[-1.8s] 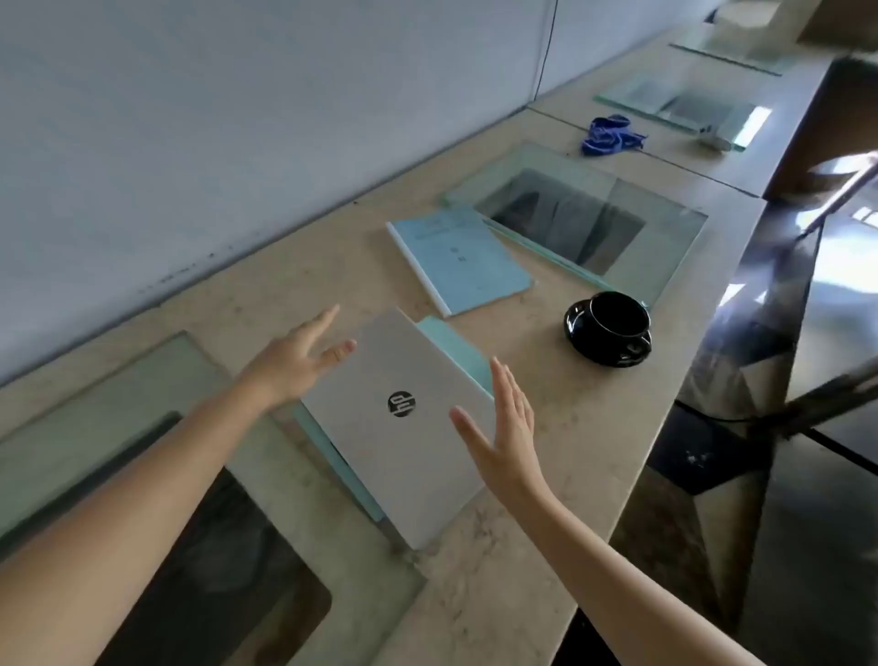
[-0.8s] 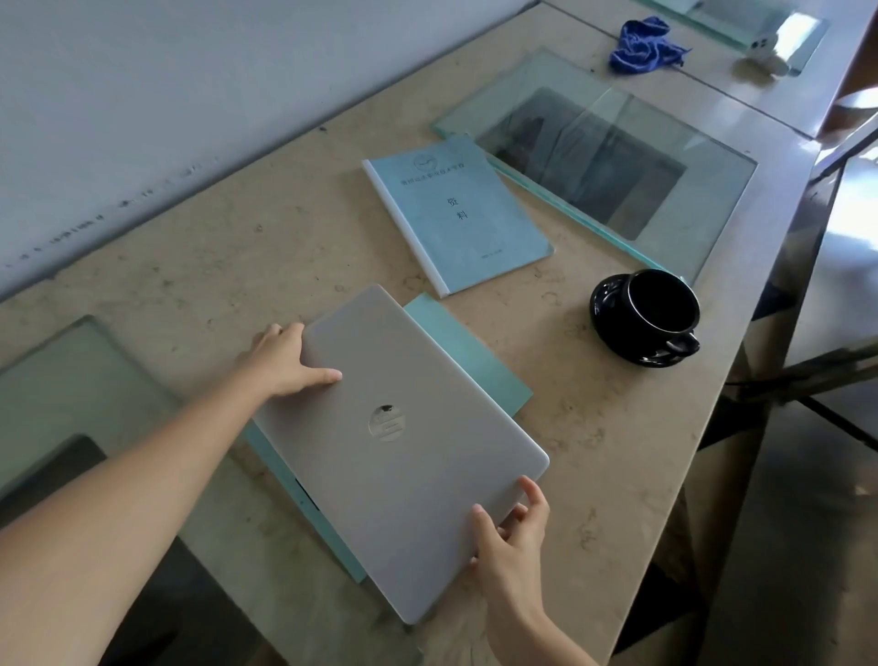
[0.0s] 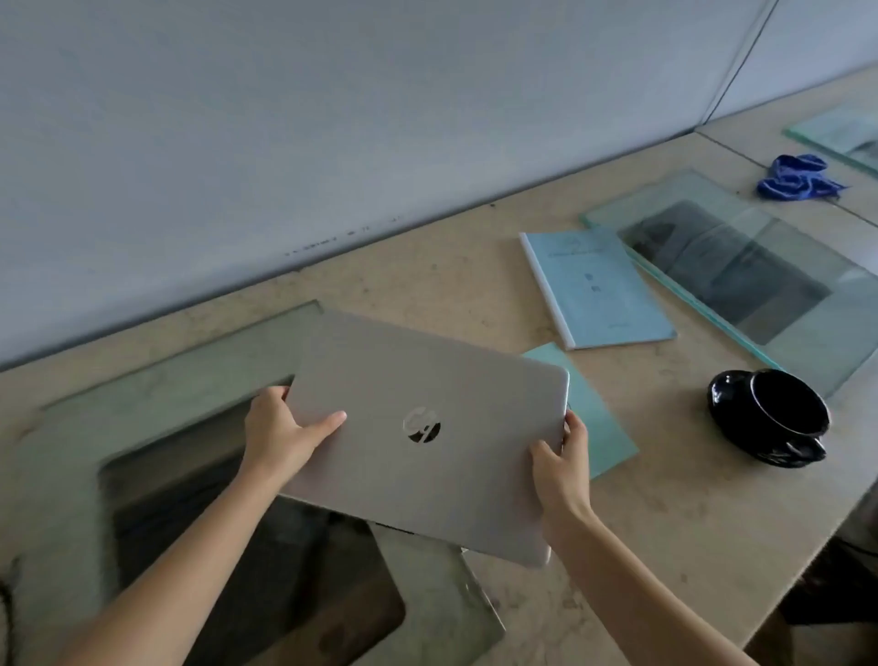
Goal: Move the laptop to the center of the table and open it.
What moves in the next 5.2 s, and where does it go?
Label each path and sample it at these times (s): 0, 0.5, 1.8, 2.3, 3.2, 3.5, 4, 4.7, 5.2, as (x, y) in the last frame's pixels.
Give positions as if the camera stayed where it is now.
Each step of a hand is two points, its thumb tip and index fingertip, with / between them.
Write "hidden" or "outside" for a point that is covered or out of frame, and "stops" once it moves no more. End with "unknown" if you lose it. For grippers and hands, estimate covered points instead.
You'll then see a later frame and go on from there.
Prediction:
silver HP laptop: (423, 433) (238, 544) (255, 571) (246, 581) (235, 588) (228, 594) (237, 585) (212, 607) (204, 556)
left hand: (345, 416)/(302, 401) (134, 607)/(68, 615) outside outside outside outside outside outside outside
right hand: (538, 448)/(560, 408) (351, 477)/(350, 429) (352, 493)/(358, 475) outside/(214, 591) outside/(214, 629) outside/(217, 639) outside/(211, 651) (173, 566)/(130, 540) (98, 418)/(96, 408)

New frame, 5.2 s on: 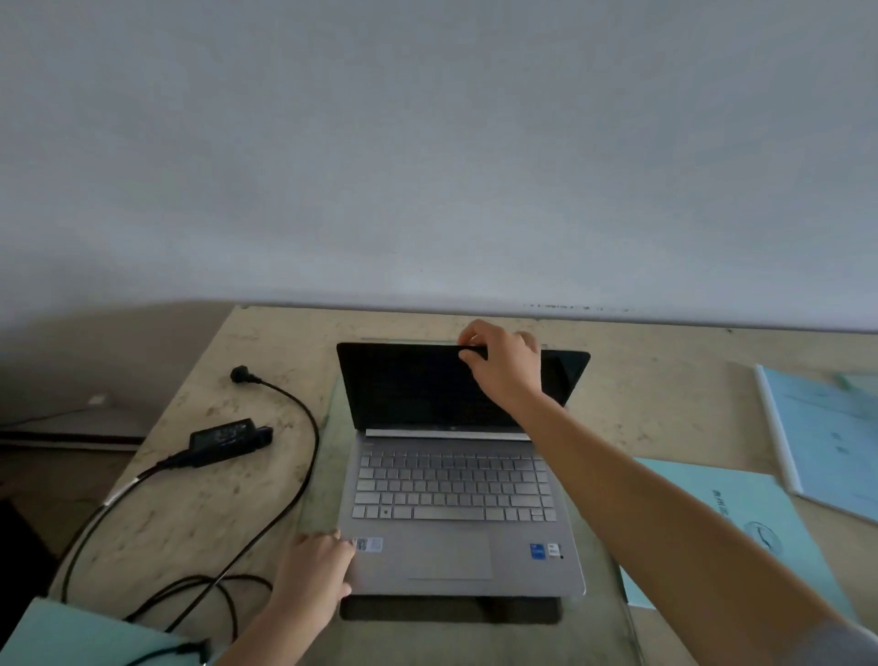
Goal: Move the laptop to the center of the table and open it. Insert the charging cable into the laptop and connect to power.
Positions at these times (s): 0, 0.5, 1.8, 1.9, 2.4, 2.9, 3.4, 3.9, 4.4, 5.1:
silver HP laptop: (457, 467) (454, 459) (455, 448) stops
left hand: (345, 584)/(346, 557) (343, 575)/(342, 551) (341, 648)/(314, 586) (335, 652)/(308, 594) outside outside/(88, 657) outside (312, 538)/(312, 539) (463, 523)/(449, 483) (467, 514)/(406, 451)
right hand: (464, 345)/(462, 340) (461, 317)/(460, 311) (449, 340)/(448, 316) (434, 380)/(429, 353) (203, 633)/(198, 617) (182, 643)/(203, 632) (209, 633)/(210, 638) (318, 483)/(317, 488) (540, 484)/(524, 476) (568, 453)/(560, 449)

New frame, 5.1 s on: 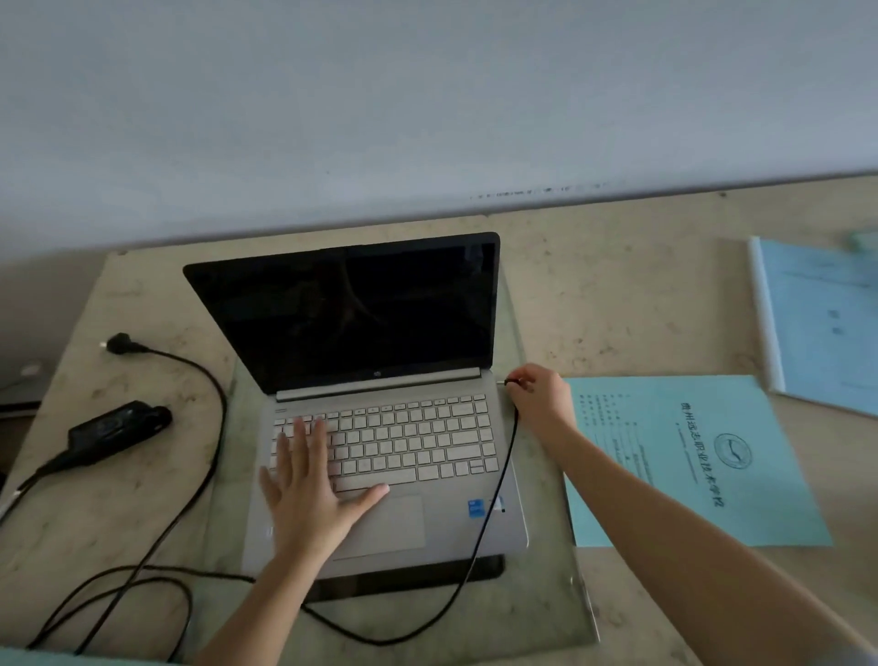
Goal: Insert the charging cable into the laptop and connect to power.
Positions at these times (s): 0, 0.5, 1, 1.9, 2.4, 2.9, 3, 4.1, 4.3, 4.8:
left hand: (388, 487)/(318, 418) (407, 484)/(351, 425) (405, 483)/(350, 425) (405, 483)/(350, 425) (406, 483)/(351, 425) (406, 482)/(351, 426) (407, 483)/(350, 426) (406, 485)/(350, 424) (360, 503)/(343, 465) outside
right hand: (515, 387)/(506, 382) (515, 391)/(507, 387) (516, 402)/(509, 398) (512, 385)/(499, 381) (511, 384)/(498, 379) (509, 385)/(506, 379) (509, 383)/(508, 376) (488, 423)/(485, 390) (449, 455)/(453, 406) (167, 585)/(152, 514)

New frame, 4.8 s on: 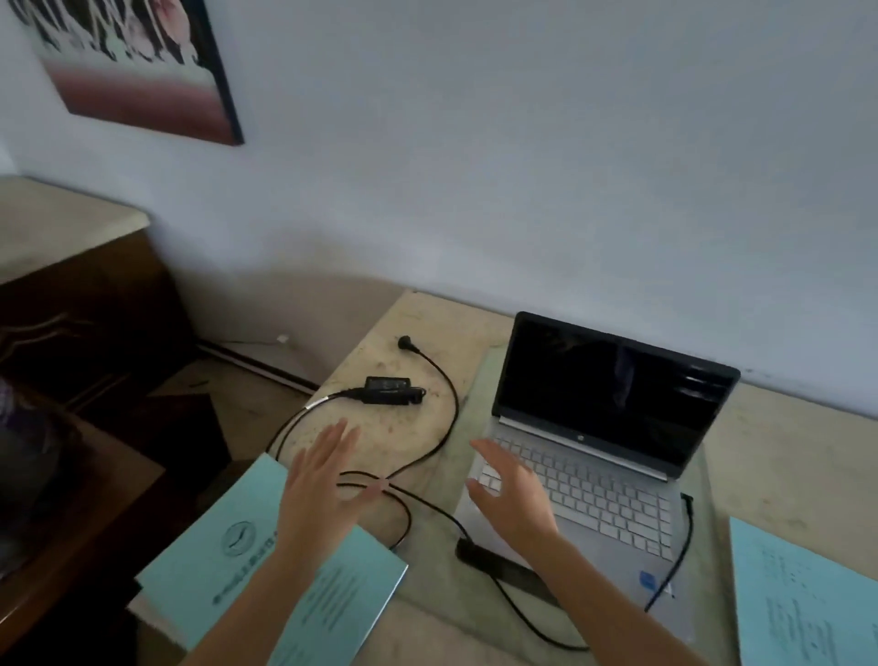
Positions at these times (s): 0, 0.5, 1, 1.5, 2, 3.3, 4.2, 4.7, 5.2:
black charging cable with power adapter: (388, 391) (388, 391) (388, 391) (388, 391) (388, 391) (320, 308) (215, 174) (186, 185) (213, 246)
left hand: (387, 481)/(360, 425) (161, 454)/(160, 384) (225, 382)/(227, 330) (306, 357)/(323, 323) (395, 349)/(410, 329) (368, 179)/(380, 178) (152, 108)/(184, 113) (190, 167)/(209, 167) (216, 232)/(221, 236)
right hand: (468, 478)/(471, 434) (267, 447)/(304, 389) (289, 402)/(324, 358) (343, 390)/(378, 353) (387, 359)/(422, 339) (361, 328)/(358, 329) (272, 250)/(263, 249) (236, 249)/(231, 244) (233, 227)/(230, 217)

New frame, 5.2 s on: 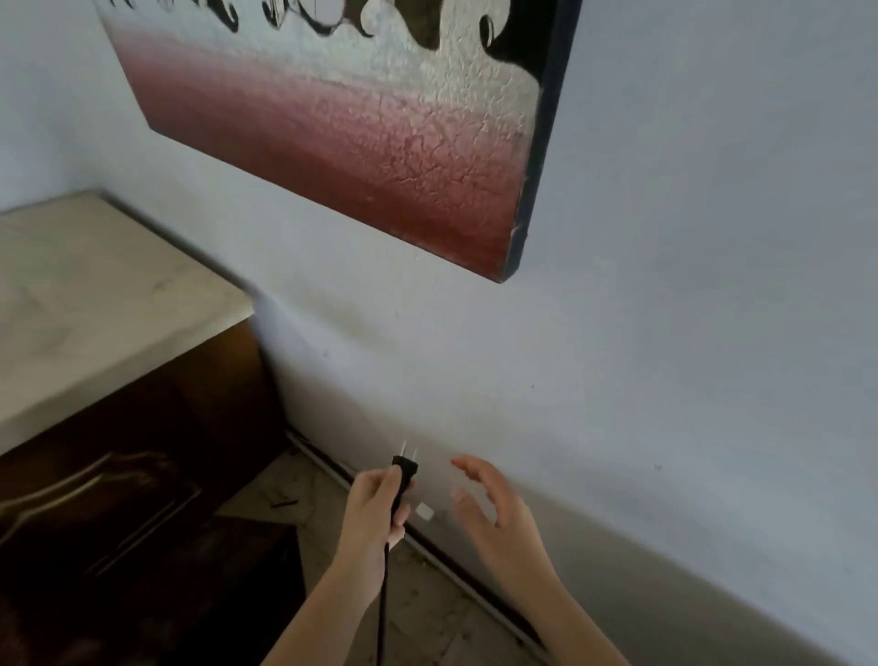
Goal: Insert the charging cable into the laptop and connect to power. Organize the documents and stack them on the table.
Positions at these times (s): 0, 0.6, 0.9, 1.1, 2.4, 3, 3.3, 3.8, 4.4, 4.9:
black charging cable with power adapter: (391, 522) (409, 543) (410, 554) (413, 547) (413, 538) (415, 530) (415, 528) outside stops
left hand: (397, 470)/(408, 482) (409, 532)/(406, 538) (411, 544)/(408, 550) (414, 537)/(411, 540) (417, 527)/(412, 527) (420, 522)/(414, 523) (418, 525)/(411, 520) (433, 485)/(413, 440) (835, 569)/(785, 372) unknown
right hand: (450, 488)/(446, 463) (437, 560)/(420, 507) (462, 568)/(433, 519) (480, 555)/(452, 512) (502, 544)/(468, 508) (503, 538)/(468, 509) (492, 528)/(464, 506) (481, 539)/(447, 483) (843, 508)/outside unknown

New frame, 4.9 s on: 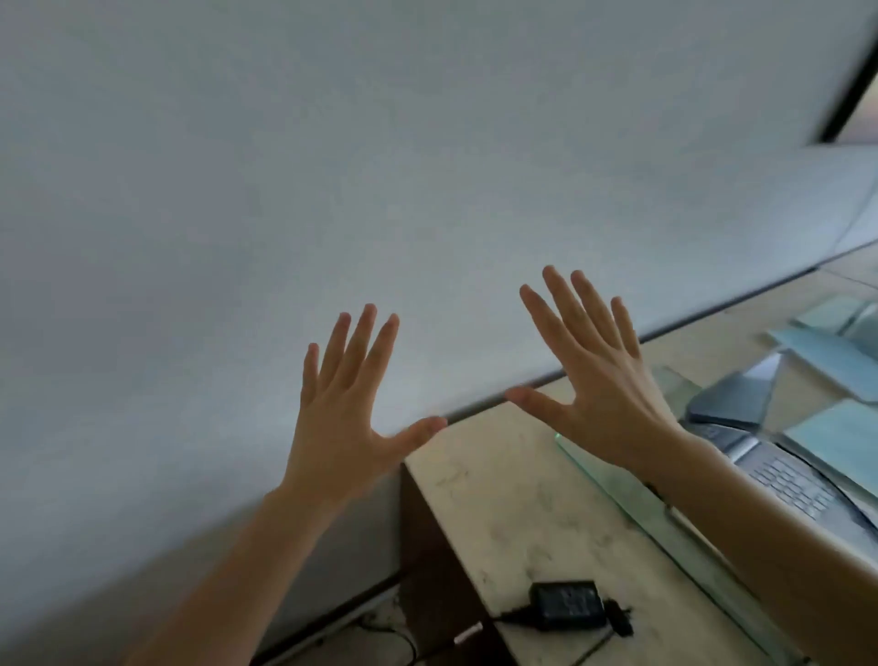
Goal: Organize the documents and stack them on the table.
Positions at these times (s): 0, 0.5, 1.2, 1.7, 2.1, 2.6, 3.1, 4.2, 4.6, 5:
left hand: (444, 412)/(393, 310) outside/(689, 503) outside/(825, 602) outside outside outside outside outside outside outside
right hand: (508, 381)/(529, 279) outside outside outside/(757, 659) outside/(719, 654) outside outside outside outside outside

